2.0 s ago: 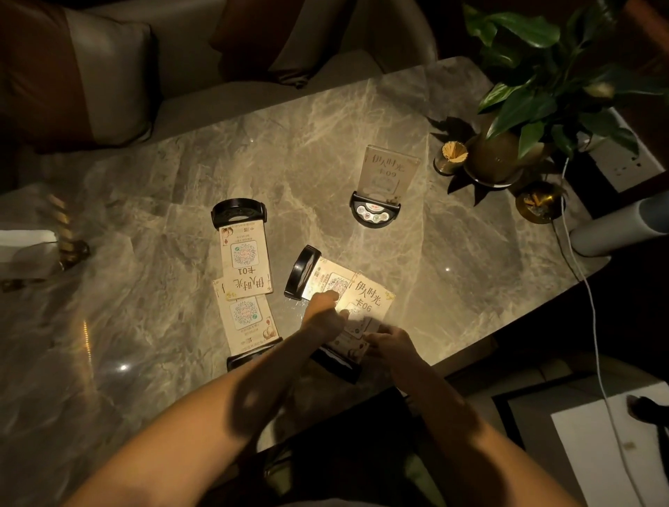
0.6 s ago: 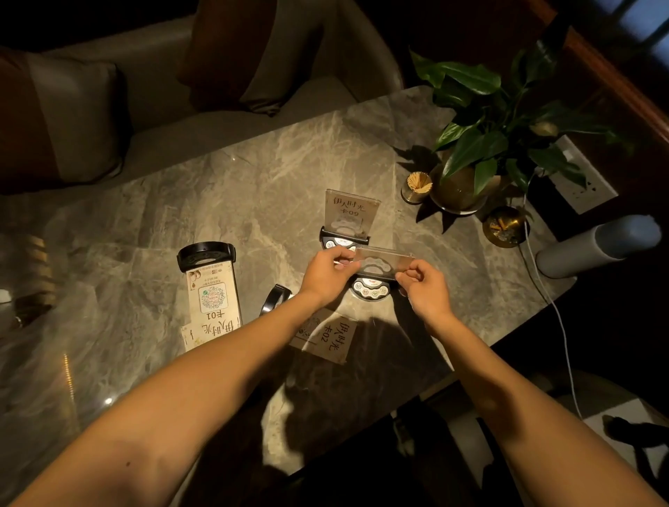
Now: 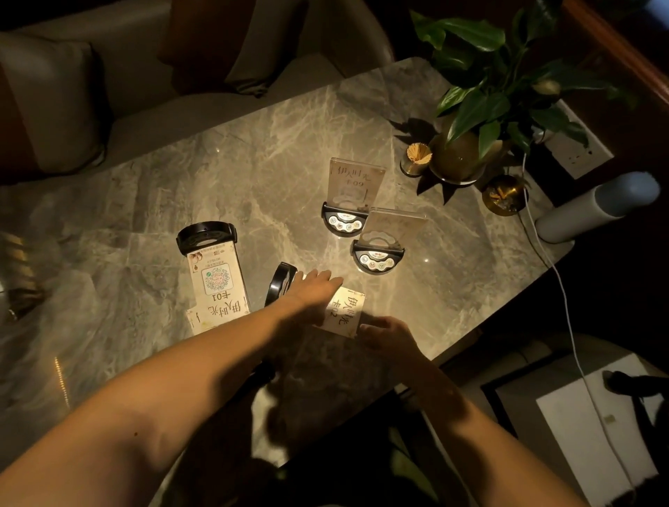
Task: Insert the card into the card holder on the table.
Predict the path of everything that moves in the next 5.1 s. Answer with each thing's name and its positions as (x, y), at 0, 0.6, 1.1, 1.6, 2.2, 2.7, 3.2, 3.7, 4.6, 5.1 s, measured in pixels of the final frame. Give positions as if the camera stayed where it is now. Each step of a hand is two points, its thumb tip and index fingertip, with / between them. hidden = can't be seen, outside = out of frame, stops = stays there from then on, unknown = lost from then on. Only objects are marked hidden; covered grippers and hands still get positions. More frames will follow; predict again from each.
card holder with black base, card 02: (319, 302) (305, 301) (292, 253) (298, 250) (284, 258) (298, 246) stops
card holder with black base, card 10: (201, 322) (201, 322) (201, 322) (201, 322) (201, 322) (181, 395) (189, 382) (163, 417) (129, 403) (131, 390)
card holder with black base, card 01: (215, 274) (215, 274) (215, 274) (215, 274) (211, 275) (205, 283) stops
left hand: (320, 321)/(336, 284) (311, 293)/(320, 280) (288, 241)/(286, 242) (279, 240)/(284, 241) (212, 286)/(207, 276) (200, 345)/(193, 334) (225, 391)/(203, 370) (185, 417)/(177, 412) (140, 388)/(132, 394) (226, 357)/(218, 348)
right hand: (361, 332)/(362, 330) (346, 317)/(348, 310) (326, 229)/(325, 229) (316, 230)/(312, 225) (284, 263)/(293, 223) (270, 297)/(271, 280) (238, 376)/(243, 356) (227, 386)/(221, 375) (182, 358)/(183, 358) (224, 315)/(217, 307)

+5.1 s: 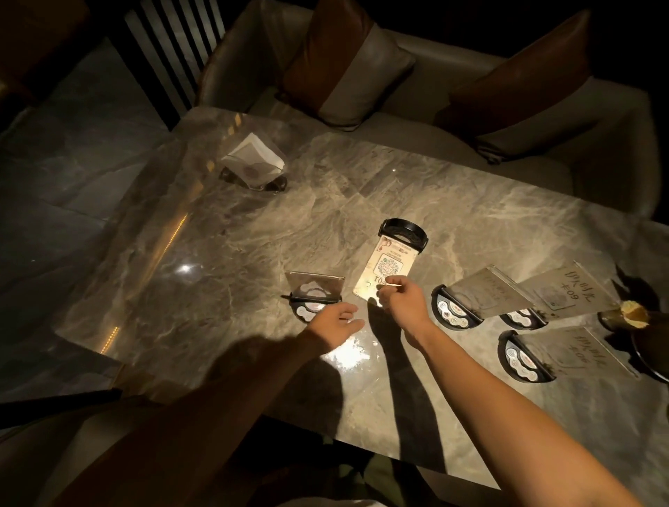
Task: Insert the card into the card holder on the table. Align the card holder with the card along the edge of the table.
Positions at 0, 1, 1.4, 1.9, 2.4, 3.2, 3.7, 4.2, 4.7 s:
card holder with black base, card 09: (551, 297) (551, 297) (551, 297) (551, 297) (551, 297) (551, 297) (551, 304) (551, 311) (540, 318)
card holder with black base, card 08: (559, 353) (559, 353) (559, 353) (559, 353) (559, 353) (538, 352) (551, 345) (578, 342) (571, 343)
card holder with black base, card 01: (389, 263) (396, 268) (401, 243) (394, 276) (402, 283) hidden hidden hidden hidden
left hand: (364, 324)/(358, 313) (384, 290)/(374, 290) (409, 262)/(401, 281) (389, 268)/(394, 264) (421, 255)/(418, 232) (602, 294)/(629, 269) (593, 291)/(597, 292) (586, 298)/(590, 300) (581, 302)/(584, 303)
right hand: (384, 295)/(383, 286) (404, 305)/(408, 297) (421, 244)/(426, 244) (395, 257)/(404, 262) (445, 270)/(442, 251) (617, 354)/(612, 333) (640, 342)/(627, 337) outside/(656, 341) (660, 351)/(644, 338)

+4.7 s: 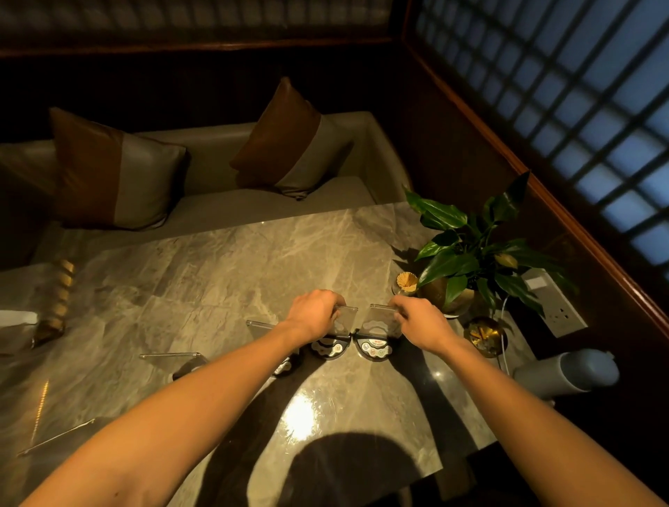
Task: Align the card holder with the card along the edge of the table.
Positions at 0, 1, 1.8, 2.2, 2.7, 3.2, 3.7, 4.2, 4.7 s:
card holder with black base, card 09: (333, 330) (339, 212) (391, 191) stops
card holder with black base, card 08: (377, 330) (398, 181) (431, 182) (425, 184) stops
left hand: (337, 309)/(344, 306) (348, 182)/(351, 170) (392, 172)/(397, 166) (394, 169)/(396, 164) (395, 168)/(397, 164) (396, 166)/(396, 162) (395, 170)/(394, 158) (372, 178)/(367, 170) (280, 232)/(266, 212)
right hand: (400, 316)/(390, 311) (413, 155)/(402, 146) (441, 166)/(434, 165) (435, 166)/(428, 167) (435, 168)/(427, 167) (438, 165)/(430, 166) (436, 168)/(428, 167) (432, 157)/(426, 142) (327, 191)/(324, 156)

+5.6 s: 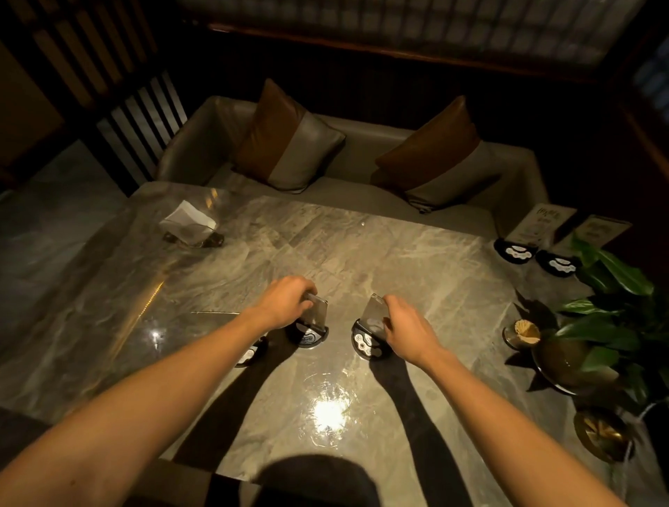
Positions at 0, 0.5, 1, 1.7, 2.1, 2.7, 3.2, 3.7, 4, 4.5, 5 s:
card holder with black base, card 02: (373, 327) (384, 323) (427, 298) (487, 232) (494, 223) (491, 228) stops
card holder with black base, card 10: (234, 337) (234, 337) (234, 337) (234, 337) (234, 337) (234, 337) (234, 337) (234, 337) (234, 337) (230, 337) (301, 301)
card holder with black base, card 01: (309, 320) (317, 317) (371, 286) (445, 229) (460, 218) (454, 221) stops
left hand: (311, 305)/(314, 297) (326, 291)/(326, 295) (379, 262)/(377, 267) (450, 207)/(450, 206) (467, 200)/(468, 196) (465, 200)/(465, 196) (432, 196)/(427, 183) (306, 218)/(294, 197) (242, 279)/(215, 245) (212, 330)/(210, 313) (293, 276)/(289, 277)
right hand: (387, 324)/(385, 310) (406, 296)/(400, 298) (441, 267)/(435, 269) (503, 211)/(493, 211) (512, 201)/(503, 201) (510, 207)/(503, 206) (494, 193)/(497, 174) (353, 227)/(365, 189) (271, 293)/(286, 240) (241, 331)/(236, 320) (321, 279)/(314, 280)

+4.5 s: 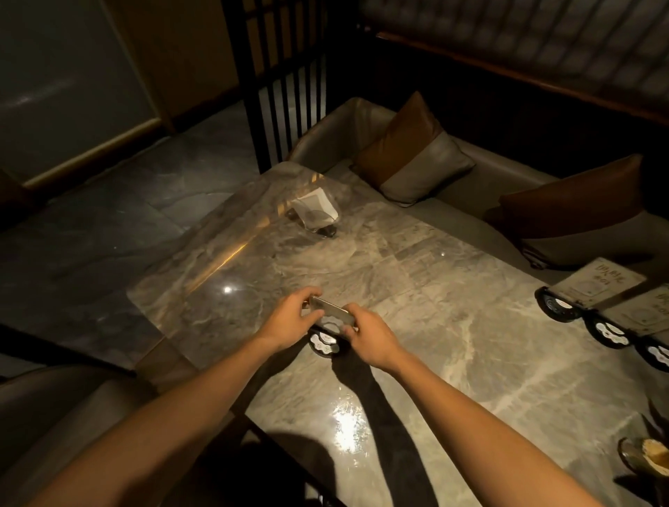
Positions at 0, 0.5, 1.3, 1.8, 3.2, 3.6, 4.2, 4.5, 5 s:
card holder with black base, card 09: (660, 349) (660, 349) (660, 349) (660, 349) (660, 349) (660, 349) (660, 349) outside outside
card holder with black base, card 10: (329, 326) (403, 319) (528, 264) (525, 260) stops
left hand: (322, 315)/(324, 299) (411, 292)/(407, 293) (541, 241)/(535, 238) (532, 237)/(528, 229) outside outside outside outside outside
right hand: (346, 326)/(343, 313) (436, 305)/(428, 304) (571, 254)/(560, 254) (566, 256)/(560, 243) outside outside outside outside outside

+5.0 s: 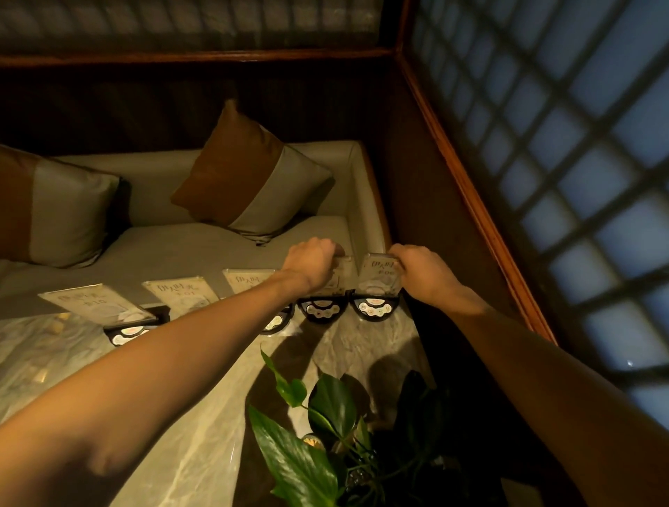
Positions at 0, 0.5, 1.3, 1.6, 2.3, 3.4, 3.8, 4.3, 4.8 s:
card holder with black base, card 01: (186, 299) (186, 299) (186, 299) (186, 299) (186, 299) (186, 299) (193, 310) (201, 309) (213, 298)
left hand: (334, 258)/(343, 251) (339, 260)/(347, 256) (341, 260)/(349, 252) (340, 261)/(347, 251) (340, 259)/(347, 249) (296, 260)/(293, 232) (232, 288)/(236, 259) (178, 290)/(188, 280) (196, 277)/(205, 271)
right hand: (398, 267)/(390, 262) (404, 264)/(396, 259) (402, 263)/(392, 259) (401, 260)/(392, 259) (401, 258)/(392, 259) (377, 253)/(378, 220) (275, 275)/(270, 249) (266, 272)/(267, 276) (271, 267)/(268, 266)

